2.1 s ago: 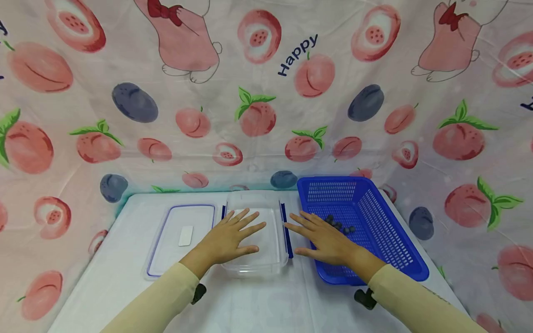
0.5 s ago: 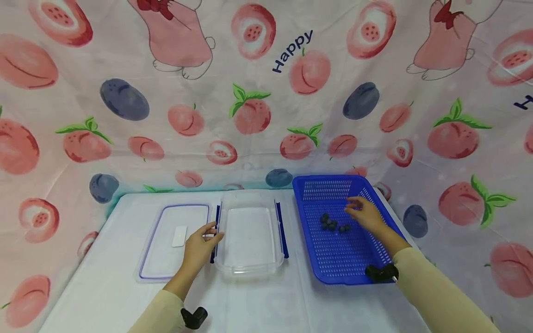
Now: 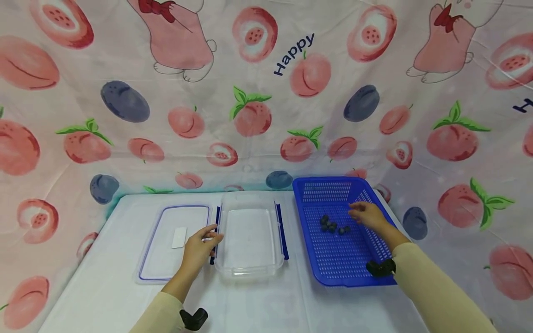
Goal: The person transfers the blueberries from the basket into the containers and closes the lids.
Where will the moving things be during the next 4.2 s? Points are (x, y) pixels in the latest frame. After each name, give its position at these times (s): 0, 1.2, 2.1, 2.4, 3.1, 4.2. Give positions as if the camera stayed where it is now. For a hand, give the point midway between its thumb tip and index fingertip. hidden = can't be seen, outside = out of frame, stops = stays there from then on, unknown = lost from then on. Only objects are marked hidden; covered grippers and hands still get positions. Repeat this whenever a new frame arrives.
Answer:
right hand: (349, 209) (349, 222) (349, 226) (348, 227) (349, 228) (350, 221)

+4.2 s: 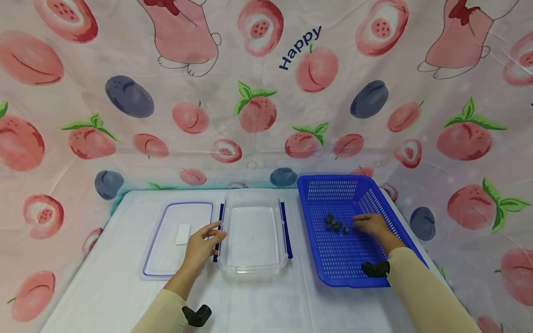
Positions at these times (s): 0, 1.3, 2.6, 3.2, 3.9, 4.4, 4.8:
blueberry: (356, 225) (330, 211) (300, 212) (288, 214) (267, 220) (254, 228) (244, 234)
right hand: (356, 221) (329, 206) (301, 209) (290, 211) (269, 218) (256, 226) (246, 232)

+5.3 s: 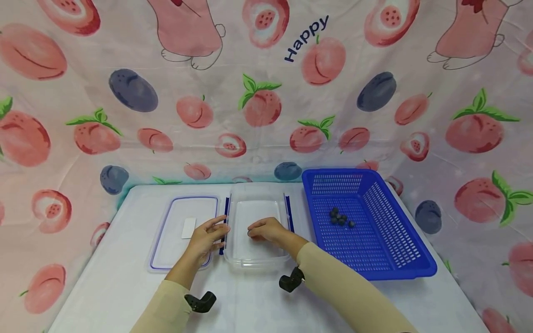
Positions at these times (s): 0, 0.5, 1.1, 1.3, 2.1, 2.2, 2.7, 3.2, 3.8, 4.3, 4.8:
blueberry: (249, 234) (251, 236) (236, 249) stops
right hand: (250, 232) (251, 234) (252, 226) (260, 210) (340, 189) (344, 193) (356, 212) (355, 219) (352, 221) stops

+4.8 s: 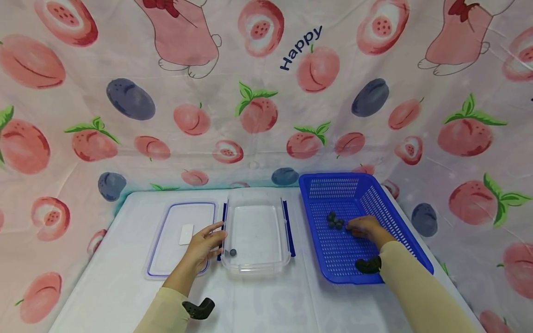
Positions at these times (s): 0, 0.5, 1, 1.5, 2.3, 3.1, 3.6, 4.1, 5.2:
blueberry: (347, 228) (349, 228) (342, 221) (329, 219) (308, 216) (294, 222) (280, 229) (268, 230) (252, 233)
right hand: (348, 227) (352, 226) (344, 217) (330, 215) (308, 215) (296, 220) (282, 227) (270, 229) (253, 232)

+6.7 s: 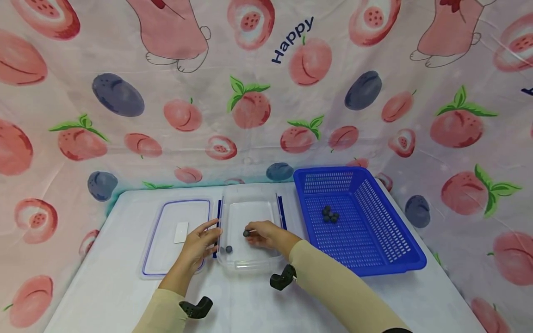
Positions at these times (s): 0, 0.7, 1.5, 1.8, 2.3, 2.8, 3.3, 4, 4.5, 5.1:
blueberry: (247, 233) (228, 243) stops
blueberry: (336, 216) (336, 216) (336, 216) (336, 216) (336, 216) (335, 215) (336, 215) (335, 212) (331, 210) (325, 210)
right hand: (247, 230) (259, 208) (337, 196) (343, 206) (341, 211) (338, 213) (341, 212) (338, 208) (333, 205) (325, 206)

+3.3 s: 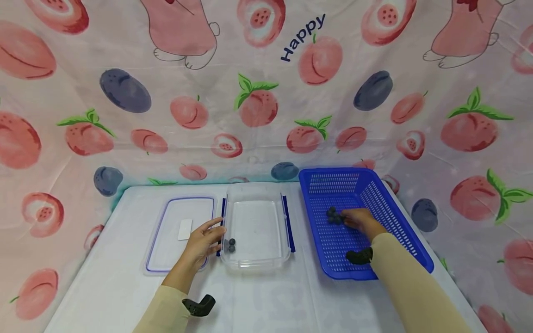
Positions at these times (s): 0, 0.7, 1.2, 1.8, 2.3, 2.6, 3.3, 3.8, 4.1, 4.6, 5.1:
blueberry: (341, 216) (341, 213) (337, 211) (331, 212) (320, 213) (312, 214) (299, 215) (288, 218) (280, 220) (274, 221) (261, 222)
right hand: (346, 213) (344, 209) (338, 207) (331, 207) (322, 209) (315, 210) (302, 212) (292, 214) (284, 215) (276, 217) (264, 220)

